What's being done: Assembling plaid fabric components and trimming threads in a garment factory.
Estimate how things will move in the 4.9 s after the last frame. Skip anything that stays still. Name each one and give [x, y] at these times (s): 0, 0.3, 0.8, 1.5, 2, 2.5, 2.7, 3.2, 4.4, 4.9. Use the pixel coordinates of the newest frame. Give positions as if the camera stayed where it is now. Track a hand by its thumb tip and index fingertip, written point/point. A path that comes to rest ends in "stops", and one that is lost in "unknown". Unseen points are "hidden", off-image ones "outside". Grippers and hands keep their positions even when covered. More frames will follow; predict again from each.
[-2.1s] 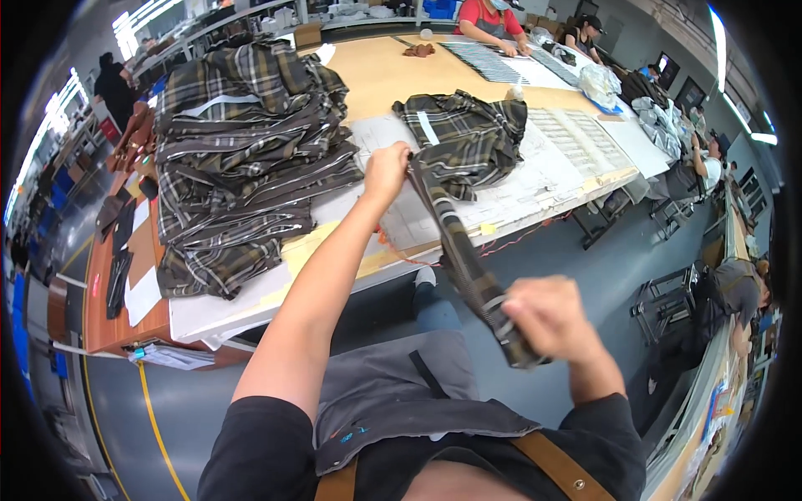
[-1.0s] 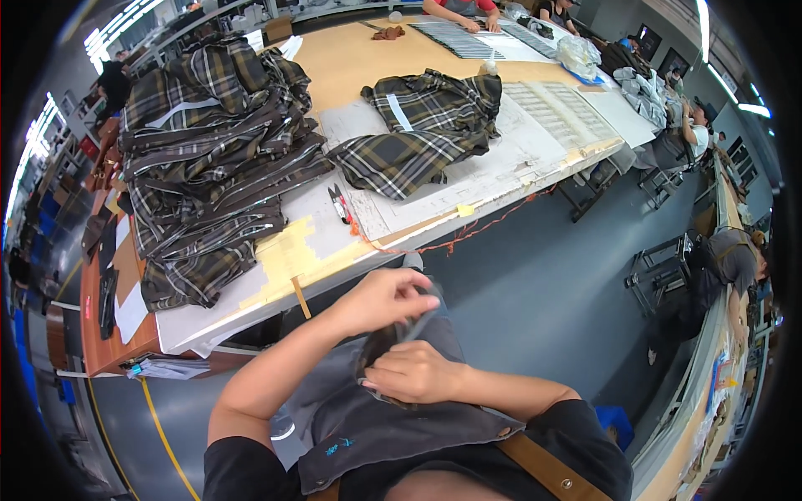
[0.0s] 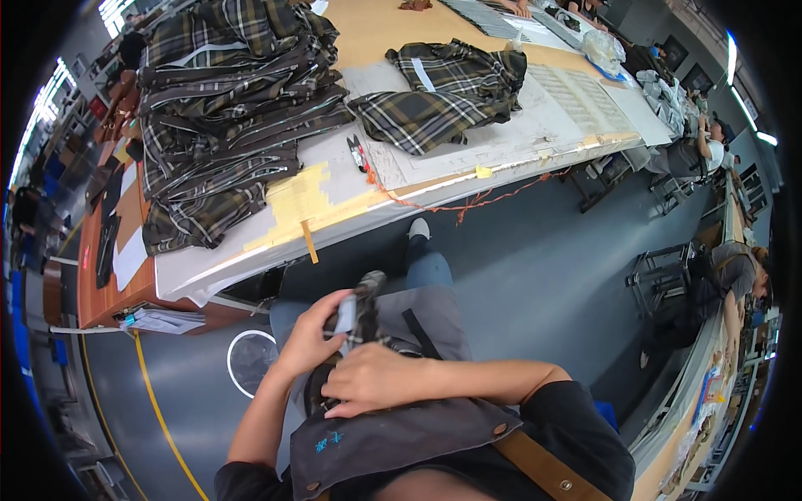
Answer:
plaid fabric pouch lining with zipper: [357, 326] [416, 268] [370, 300] [355, 313] [355, 311] [345, 313] [343, 316] [336, 306] [334, 294] [333, 280]
left hand: [347, 340]/[350, 294] [381, 312]/[397, 300] [348, 304]/[344, 283] [306, 315]/[302, 302] [355, 325]/[358, 303] [341, 327]/[361, 312] [340, 314]/[358, 313] [322, 289]/[342, 285] [319, 272]/[333, 271] [323, 254]/[322, 261]
right hand: [333, 402]/[332, 390] [447, 268]/[448, 225] [396, 309]/[397, 292] [392, 302]/[388, 291] [371, 303]/[367, 283] [374, 305]/[362, 295] [367, 299]/[362, 289] [346, 294]/[347, 284] [343, 266]/[345, 269] [344, 279]/[342, 267]

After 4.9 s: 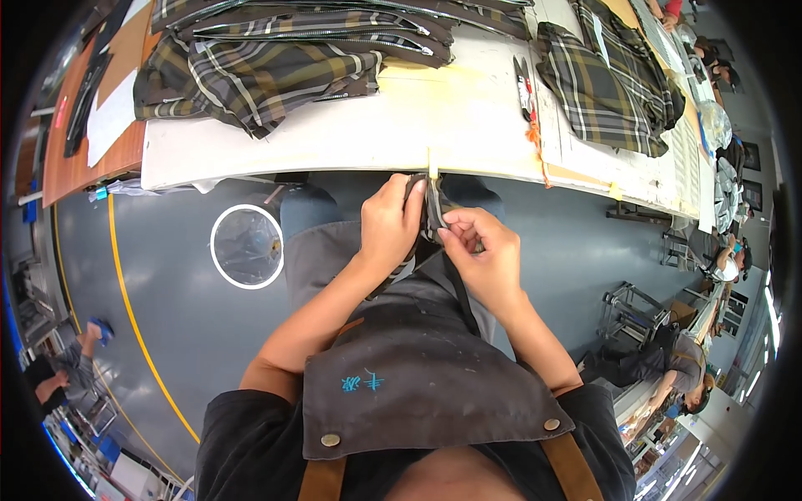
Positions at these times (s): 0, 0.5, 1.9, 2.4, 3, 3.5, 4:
plaid fabric pouch lining with zipper: [426, 225] [422, 245] [409, 255] [412, 253] [412, 245] [415, 245] [423, 233]
right hand: [444, 233]/[449, 219] [435, 209]/[442, 196] [439, 191]/[444, 186] [437, 191]/[440, 184] [437, 191]/[439, 184] [437, 184]/[437, 183] [462, 158]/[466, 152]

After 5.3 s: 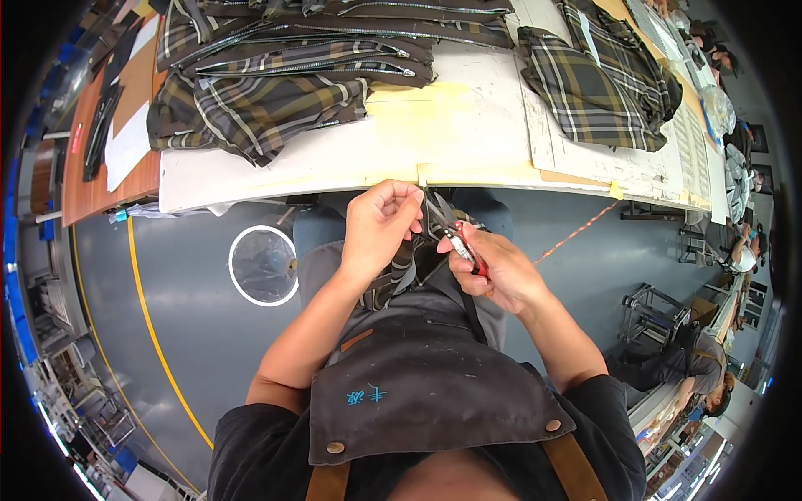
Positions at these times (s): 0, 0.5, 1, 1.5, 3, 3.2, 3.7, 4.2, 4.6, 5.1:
plaid fabric pouch lining with zipper: hidden [411, 259] [410, 262] [422, 247] [415, 251] [415, 251] [414, 250] [411, 250] [439, 295] [467, 316]
red-handled thread snips on orange cord: [455, 234] [452, 231] [447, 220] [517, 101] stops
right hand: [469, 222]/[442, 250] [462, 223]/[442, 246] [455, 210]/[436, 230] [458, 176]/[464, 165] [433, 188]/[435, 195] [436, 186]/[440, 196] [427, 201]/[432, 200] [436, 255]/[446, 246] [475, 301]/[485, 297] [495, 327]/[499, 323]

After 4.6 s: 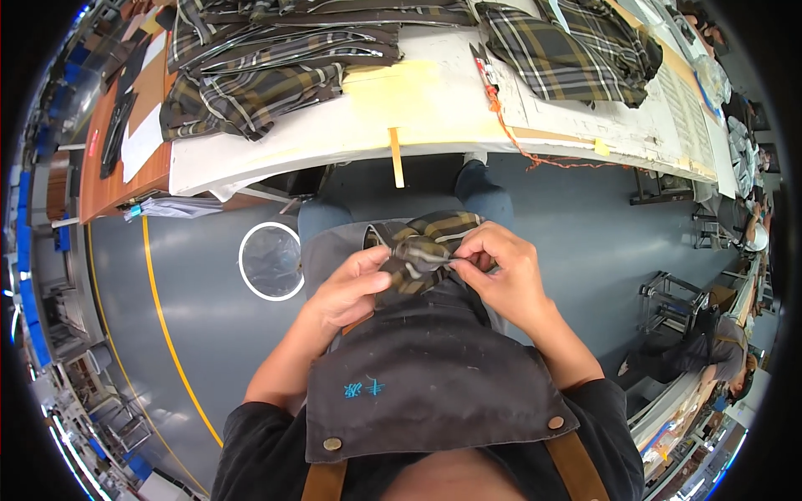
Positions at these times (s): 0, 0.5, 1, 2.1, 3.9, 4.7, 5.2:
plaid fabric pouch lining with zipper: [420, 253] [442, 263] [428, 271] [424, 274] [429, 272] [426, 281] [424, 282]
left hand: [395, 273]/[417, 252] [401, 276]/[432, 244] [398, 267]/[438, 237] [398, 262]/[440, 244] [393, 246]/[441, 228] [396, 249]/[448, 242] [387, 254]/[444, 248]
right hand: [458, 258]/[467, 252] [478, 281]/[477, 269] [462, 287]/[474, 283] [450, 287]/[464, 270] [454, 267]/[456, 251] [437, 271]/[440, 250] [443, 289]/[456, 275]

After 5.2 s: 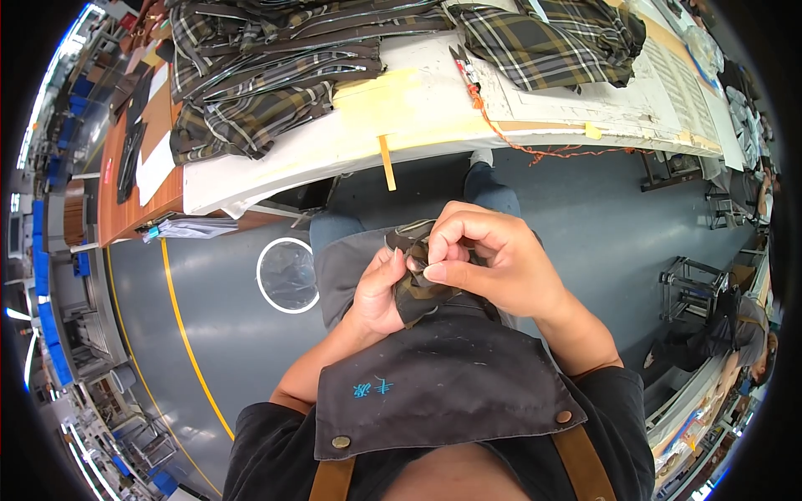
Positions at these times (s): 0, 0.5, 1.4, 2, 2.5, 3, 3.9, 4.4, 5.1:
plaid fabric pouch lining with zipper: [415, 276] [423, 241] [419, 257] [422, 273] [427, 293] [431, 288] [525, 277] [526, 328] [420, 267]
left hand: [379, 251]/[436, 244] [380, 241]/[422, 222] [392, 232]/[439, 224] [386, 231]/[432, 227] [399, 239]/[444, 233] [370, 248]/[433, 234] [502, 330]/[503, 304] [490, 282]/[512, 267] [407, 243]/[429, 231]
right hand: [432, 279]/[441, 265] [430, 251]/[444, 230] [420, 267]/[426, 241] [429, 256]/[420, 239] [424, 271]/[419, 228] [459, 302]/[452, 256] [637, 215]/[656, 183] [549, 295]/[550, 282] [436, 237]/[422, 226]

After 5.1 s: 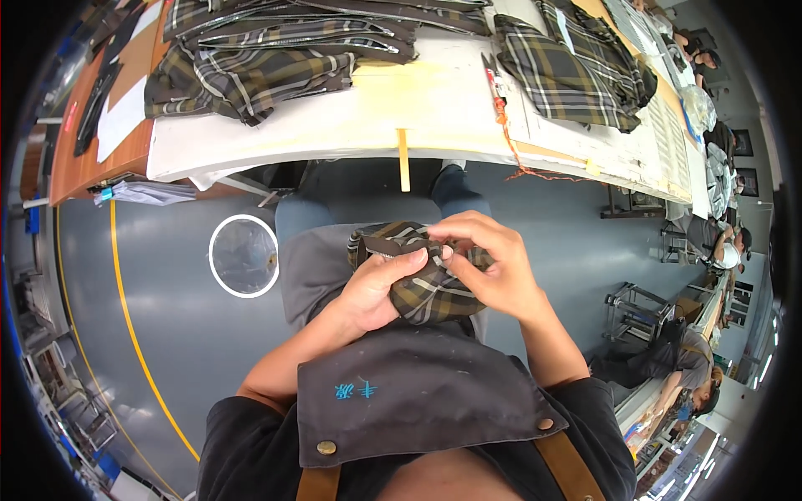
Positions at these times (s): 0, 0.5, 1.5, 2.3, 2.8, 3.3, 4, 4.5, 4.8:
plaid fabric pouch lining with zipper: [426, 278] [407, 250] [401, 239] [403, 226] [404, 232] [409, 243] stops
left hand: [417, 251]/[437, 240] [390, 215]/[414, 214] [390, 200]/[404, 203] [402, 182]/[402, 185] [394, 172]/[379, 168] [400, 196]/[398, 189] stops
right hand: [447, 249]/[437, 236] [425, 219]/[426, 217] [422, 207]/[424, 212] [424, 219]/[434, 213] [423, 198]/[423, 199] [412, 203]/[413, 197] [411, 201]/[409, 196] [411, 200]/[409, 197] [412, 192]/[414, 187]

